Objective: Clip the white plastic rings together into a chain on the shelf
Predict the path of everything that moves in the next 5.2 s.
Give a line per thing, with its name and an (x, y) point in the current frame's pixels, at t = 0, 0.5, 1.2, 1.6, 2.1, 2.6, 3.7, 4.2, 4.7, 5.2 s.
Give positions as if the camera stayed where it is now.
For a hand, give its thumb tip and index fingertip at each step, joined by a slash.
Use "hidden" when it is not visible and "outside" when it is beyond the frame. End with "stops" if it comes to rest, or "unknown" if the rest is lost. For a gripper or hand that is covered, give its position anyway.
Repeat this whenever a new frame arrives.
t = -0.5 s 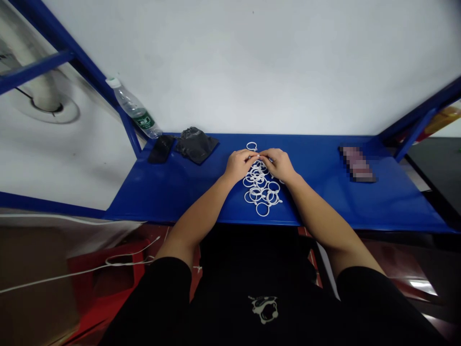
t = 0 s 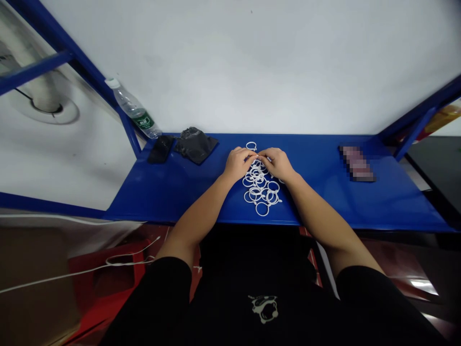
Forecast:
white plastic ring: (251, 145) (251, 146) (260, 152) (257, 155) (273, 147) hidden hidden (256, 158) (259, 158) (267, 157)
white plastic ring: (254, 158) hidden hidden hidden (250, 159) hidden (241, 177) stops
left hand: (255, 156)/(256, 158) (257, 163)/(258, 166) (253, 156)/(256, 154) (254, 155)/(257, 157) (257, 159)/(256, 151) (267, 173)/(262, 155) (250, 159)/(251, 160) (250, 156)/(252, 157) (253, 156)/(255, 157) (258, 159)/(259, 160)
right hand: (258, 156)/(254, 158) (254, 155)/(249, 151) (258, 154)/(255, 150) (256, 156)/(257, 156) (271, 147)/(269, 148) unknown

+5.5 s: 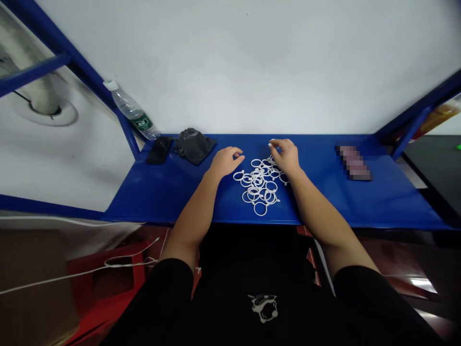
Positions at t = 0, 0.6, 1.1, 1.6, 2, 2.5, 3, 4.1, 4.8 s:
white plastic ring: (272, 146) (255, 143) stops
white plastic ring: (238, 176) (241, 168) (246, 158) (255, 157) (255, 159) (260, 160) (245, 142) stops
left hand: (242, 156)/(243, 153) (238, 165)/(239, 167) (245, 158)/(248, 156) (251, 159)/(255, 158) (251, 159)/(254, 159) (255, 162)/(257, 161) (245, 156)/(248, 152) (251, 158)/(255, 159) (257, 162)/(259, 161)
right hand: (270, 146)/(266, 142) (268, 151)/(265, 145) (256, 156)/(253, 149) (256, 159)/(250, 158) (258, 160)/(251, 159) (261, 159)/(255, 159) (263, 161)/(256, 160) (258, 160)/(255, 160) (261, 161)/(260, 163)

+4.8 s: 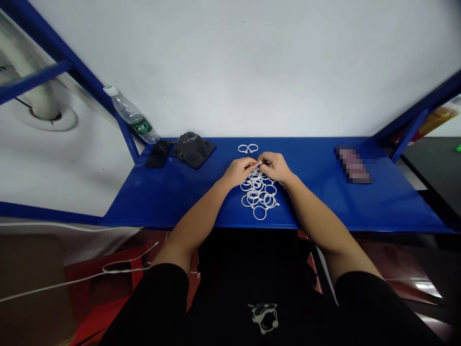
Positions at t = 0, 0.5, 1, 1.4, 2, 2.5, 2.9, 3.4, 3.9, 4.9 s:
white plastic ring: (257, 165) (237, 152) (237, 149) (238, 151) stops
white plastic ring: hidden (271, 162) (268, 163) (267, 159) (258, 159) (256, 160) (256, 163) (249, 152) (233, 148) (233, 148)
white plastic ring: hidden hidden hidden hidden hidden hidden hidden hidden (273, 164) (258, 162)
left hand: (255, 166)/(258, 165) (236, 156)/(239, 153) (242, 159)/(243, 153) (244, 158)/(243, 153) (254, 163)/(255, 164) (250, 159)/(253, 160) (251, 161)/(253, 164) (246, 158)/(249, 160) (243, 161)/(246, 158) (254, 165)/(258, 156)
right hand: (260, 165)/(259, 166) (274, 155)/(267, 152) (269, 162)/(263, 159) (269, 157)/(266, 158) (259, 158)/(260, 158) (258, 160)/(258, 164) (262, 163)/(260, 168) (264, 158)/(258, 151) (272, 157)/(268, 153) (261, 163)/(258, 164)

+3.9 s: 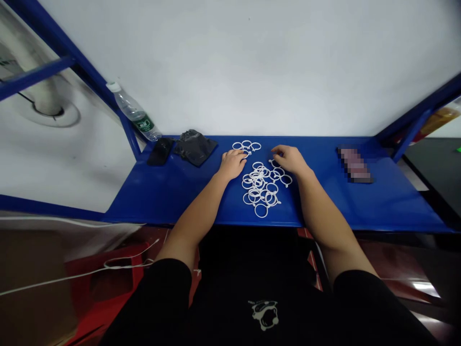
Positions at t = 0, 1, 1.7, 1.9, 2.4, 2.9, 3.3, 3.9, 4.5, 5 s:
white plastic ring: (275, 162) (260, 160) (258, 162) (251, 153) (233, 138) stops
white plastic ring: hidden hidden hidden (257, 165) (257, 165) (258, 167) (258, 156) (258, 156) (259, 159) (258, 154)
left hand: (244, 160)/(248, 156) (256, 163)/(260, 154) (255, 161)/(257, 164) (249, 159)/(251, 159) (247, 163)/(248, 156) (250, 160)/(251, 153) (253, 163)/(257, 154) (253, 159)/(254, 164) (254, 159)/(254, 164) (253, 162)/(255, 155)
right hand: (274, 155)/(269, 151) (262, 162)/(260, 162) (264, 161)/(258, 162) (264, 158)/(257, 153) (260, 163)/(255, 163) (261, 165)/(255, 163) (264, 162)/(255, 157) (262, 157)/(255, 155) (262, 158)/(257, 159) (265, 159)/(256, 151)

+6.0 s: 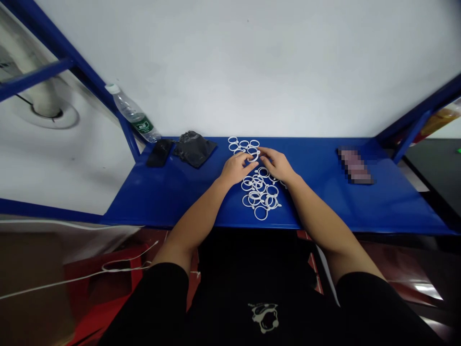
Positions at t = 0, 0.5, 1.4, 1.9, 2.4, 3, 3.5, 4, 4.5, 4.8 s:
right hand: (261, 157)/(255, 149) (260, 160)/(258, 159) (257, 164)/(255, 161) (261, 164)/(253, 161) (255, 167)/(252, 164) (258, 160)/(254, 160) (262, 161)/(257, 163) (262, 162)/(255, 163) (263, 168)/(261, 165) (264, 168)/(263, 169)

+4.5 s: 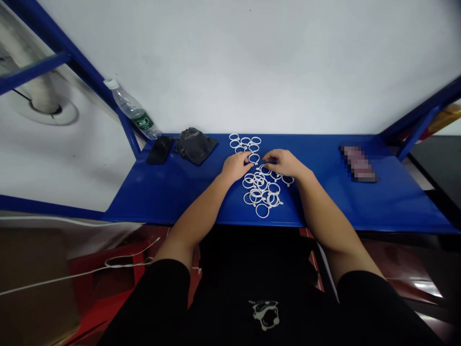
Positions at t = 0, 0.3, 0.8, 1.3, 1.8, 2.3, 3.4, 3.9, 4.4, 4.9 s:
white plastic ring: (254, 159) (261, 152) stops
white plastic ring: (264, 169) (265, 169) (264, 159) (263, 165) (263, 164) (262, 163) (252, 156) (251, 153) stops
white plastic ring: hidden hidden hidden hidden hidden hidden (264, 169) (263, 168) (272, 151) (272, 146)
left hand: (251, 164)/(253, 154) (257, 166)/(258, 162) (256, 162)/(263, 157) (259, 165)/(266, 163) (258, 166)/(265, 164) (257, 168)/(262, 169) (244, 161)/(250, 161) (248, 158)/(251, 153) (263, 176)/(261, 170) (258, 173)/(260, 168)
right hand: (265, 165)/(263, 163) (265, 166)/(264, 167) (265, 155)/(265, 158) (263, 160)/(259, 162) (263, 159)/(260, 161) (262, 159)/(260, 160) (266, 159)/(263, 157) (259, 168)/(257, 169) (270, 153)/(268, 152) (270, 152)/(265, 150)

